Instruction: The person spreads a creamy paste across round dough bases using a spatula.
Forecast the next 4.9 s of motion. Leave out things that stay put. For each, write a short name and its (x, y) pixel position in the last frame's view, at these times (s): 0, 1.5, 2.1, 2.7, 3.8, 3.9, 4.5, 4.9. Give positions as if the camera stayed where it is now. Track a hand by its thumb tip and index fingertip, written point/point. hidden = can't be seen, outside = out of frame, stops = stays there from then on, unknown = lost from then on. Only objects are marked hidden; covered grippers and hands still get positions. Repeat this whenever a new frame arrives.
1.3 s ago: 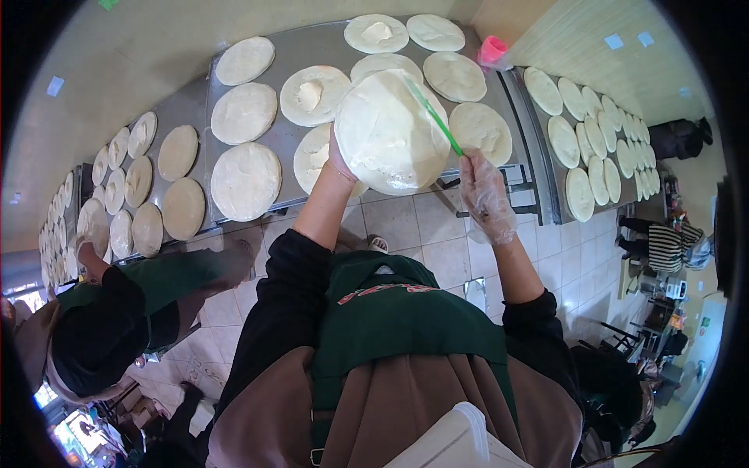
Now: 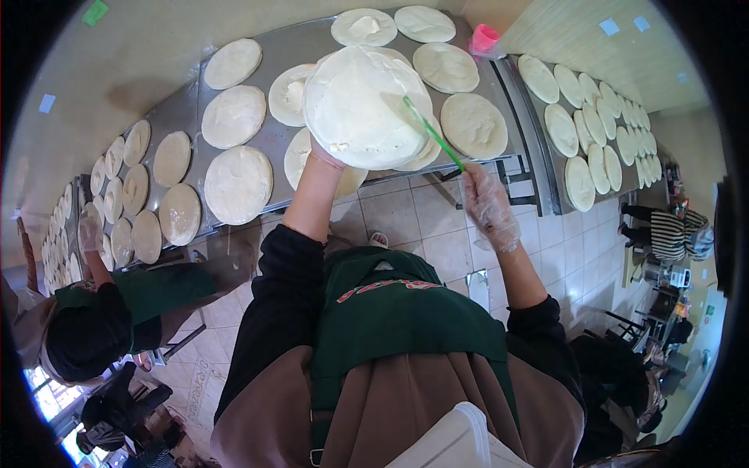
green spatula: (434, 133) (418, 164) (426, 154) (417, 155) (379, 170) (374, 172) (381, 166) (429, 89)
round dough base: (366, 108) hidden (356, 87) (345, 91) (345, 92) (343, 95) (351, 95) (377, 112)
right hand: (465, 176)/(465, 166) (454, 198)/(453, 186) (451, 196)/(449, 186) (440, 202)/(436, 193) (421, 211)/(420, 202) (417, 213)/(416, 204) (422, 206)/(418, 195) (459, 130)/(457, 127)

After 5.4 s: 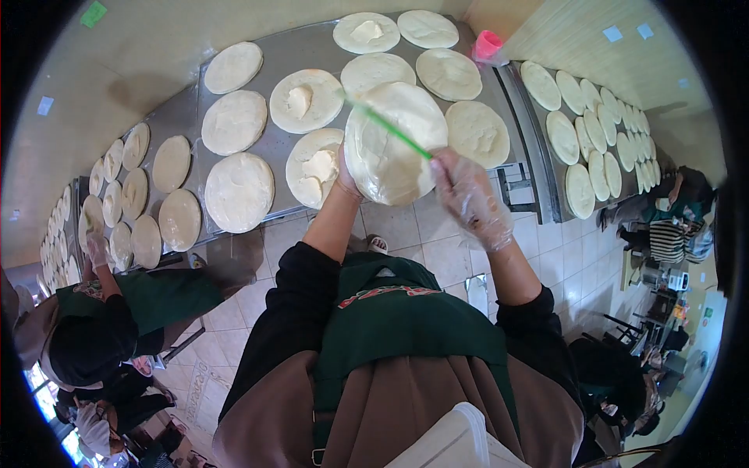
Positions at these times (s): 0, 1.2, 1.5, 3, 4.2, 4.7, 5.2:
green spatula: (391, 129) (392, 168) (416, 154) (412, 159) (404, 170) (392, 177) (447, 140)
round dough base: (396, 144) (391, 143) (393, 141) (358, 105) (351, 102) (340, 107) (348, 112)
left hand: (351, 123)/(382, 112) (346, 122)/(378, 110) (349, 114)/(379, 100) (322, 106)/(354, 80) (323, 106)/(356, 79) (305, 118)/(334, 90) (302, 121)/(334, 97)
right hand: (437, 163)/(433, 160) (436, 202)/(435, 195) (450, 192)/(449, 186) (442, 203)/(441, 203) (434, 210)/(431, 202) (426, 220)/(425, 214) (475, 184)/(472, 181)

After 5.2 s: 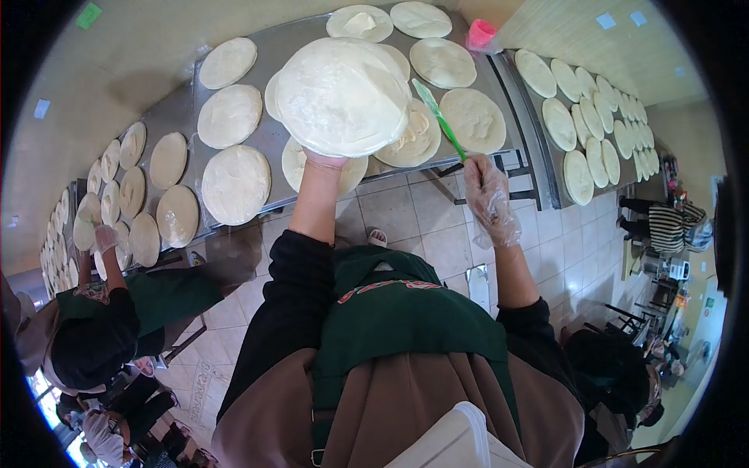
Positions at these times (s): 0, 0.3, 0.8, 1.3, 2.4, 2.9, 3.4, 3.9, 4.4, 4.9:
green spatula: (441, 121) (414, 144) (412, 153) (450, 131) (415, 162) (458, 129) (455, 141) (443, 111) (449, 94) (437, 131)
round dough base: (342, 97) (352, 95) (355, 95) (363, 87) (334, 84) (342, 88) (349, 96) (373, 125) (388, 151) (396, 161)
left hand: (296, 107)/(327, 83) (311, 102)/(342, 78) (310, 101)/(339, 76) (311, 93)/(343, 65) (297, 93)/(329, 65) (299, 99)/(328, 76) (322, 98)/(343, 81) (346, 114)/(363, 103) (361, 133)/(385, 122) (368, 133)/(397, 128)
right hand: (471, 163)/(468, 162) (443, 183)/(442, 180) (438, 200)/(435, 194) (468, 177)/(464, 175) (447, 201)/(446, 203) (488, 168)/(486, 174) (484, 181)/(479, 191) (471, 149)/(469, 150) (474, 141)/(466, 147) (473, 165)/(474, 162)

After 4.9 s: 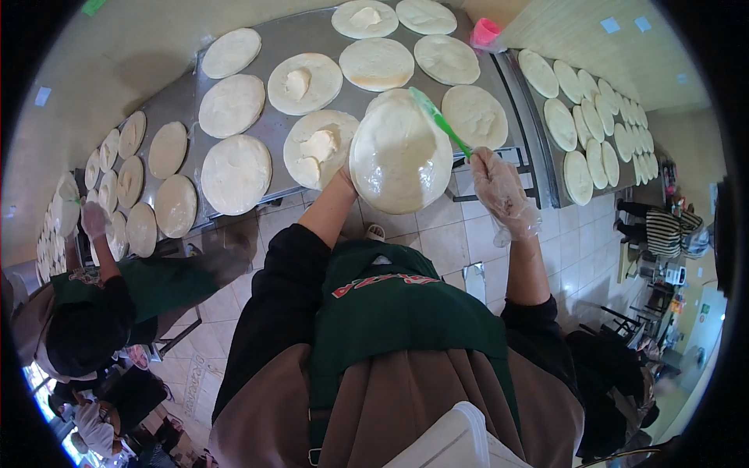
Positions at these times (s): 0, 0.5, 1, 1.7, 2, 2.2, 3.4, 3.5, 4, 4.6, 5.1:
green spatula: (442, 123) (414, 131) (398, 173) (436, 83) (443, 87) (435, 85) (427, 85) (428, 81) (431, 69) (437, 103) (458, 104)
round dough base: (400, 152) (400, 148) (387, 134) (289, 36) (297, 31) stops
round dough base: (304, 84) (304, 84) (304, 84) (304, 84) (304, 84) (304, 84) (300, 59) (299, 55) (335, 83) (406, 83) (399, 88)
left hand: (373, 123)/(401, 120) (373, 114)/(397, 110) (355, 103)/(382, 97) (255, 38)/(270, 20) (270, 38)/(279, 26) (266, 44)/(274, 37) (295, 42)/(301, 41) (292, 39)/(297, 37) (295, 77)/(317, 63) (370, 70)/(400, 56) (370, 87)/(399, 73)
right hand: (478, 158)/(478, 156) (464, 156)/(464, 156) (458, 179)/(455, 170) (451, 106)/(441, 120) (451, 106)/(441, 119) (444, 104)/(434, 117) (445, 109)/(435, 121) (445, 108)/(436, 120) (459, 107)/(451, 114) (465, 136)/(464, 136) (479, 145)/(474, 150)

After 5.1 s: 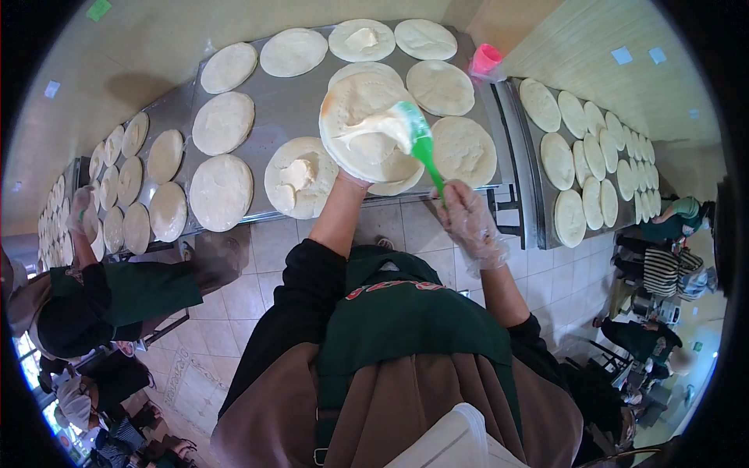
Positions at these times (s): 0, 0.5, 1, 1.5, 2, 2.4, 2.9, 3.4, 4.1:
green spatula: (424, 150) (426, 156) (414, 158) (458, 139) (456, 136) (430, 150) (411, 154) (417, 143) (437, 147)
round dough base: (372, 125) (369, 122) (363, 121) (365, 132) (389, 130) (402, 130) (396, 131) (406, 139) (405, 142)
left hand: (341, 125)/(370, 111) (330, 122)/(369, 106) (326, 130)/(361, 109) (320, 134)/(357, 113) (345, 127)/(378, 105) (376, 115)/(405, 101) (356, 124)/(387, 109) (371, 114)/(405, 103) (365, 115)/(396, 101)
right hand: (440, 196)/(436, 201) (458, 194)/(461, 196) (442, 206)/(443, 205) (477, 184)/(474, 183) (480, 180)/(478, 178) (450, 194)/(450, 190) (438, 201)/(435, 194) (443, 187)/(445, 184) (459, 187)/(461, 183)

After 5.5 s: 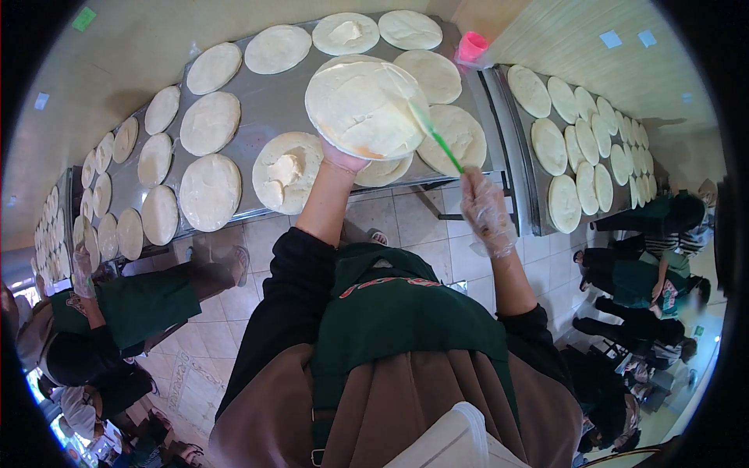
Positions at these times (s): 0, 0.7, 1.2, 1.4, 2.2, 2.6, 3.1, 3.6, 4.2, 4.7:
green spatula: (439, 140) (417, 150) (429, 143) (393, 177) (403, 177) (410, 162) (430, 147) (444, 142) (423, 165) (454, 105)
round dough base: (366, 110) (359, 101) (356, 99) (354, 99) (369, 103) (365, 104) (361, 97) (354, 95) hidden hidden
left hand: (325, 101)/(362, 82) (312, 99)/(344, 75) (313, 97)/(346, 73) (312, 101)/(344, 75) (326, 96)/(360, 75) (318, 98)/(350, 75) (311, 97)/(344, 75) (301, 99)/(331, 73) unknown
right hand: (465, 178)/(467, 171) (447, 191)/(447, 184) (454, 189)/(455, 180) (434, 214)/(432, 201) (433, 207)/(433, 196) (447, 198)/(448, 188) (460, 190)/(461, 181) (462, 187)/(457, 184) (454, 199)/(454, 197) (476, 150)/(476, 150)

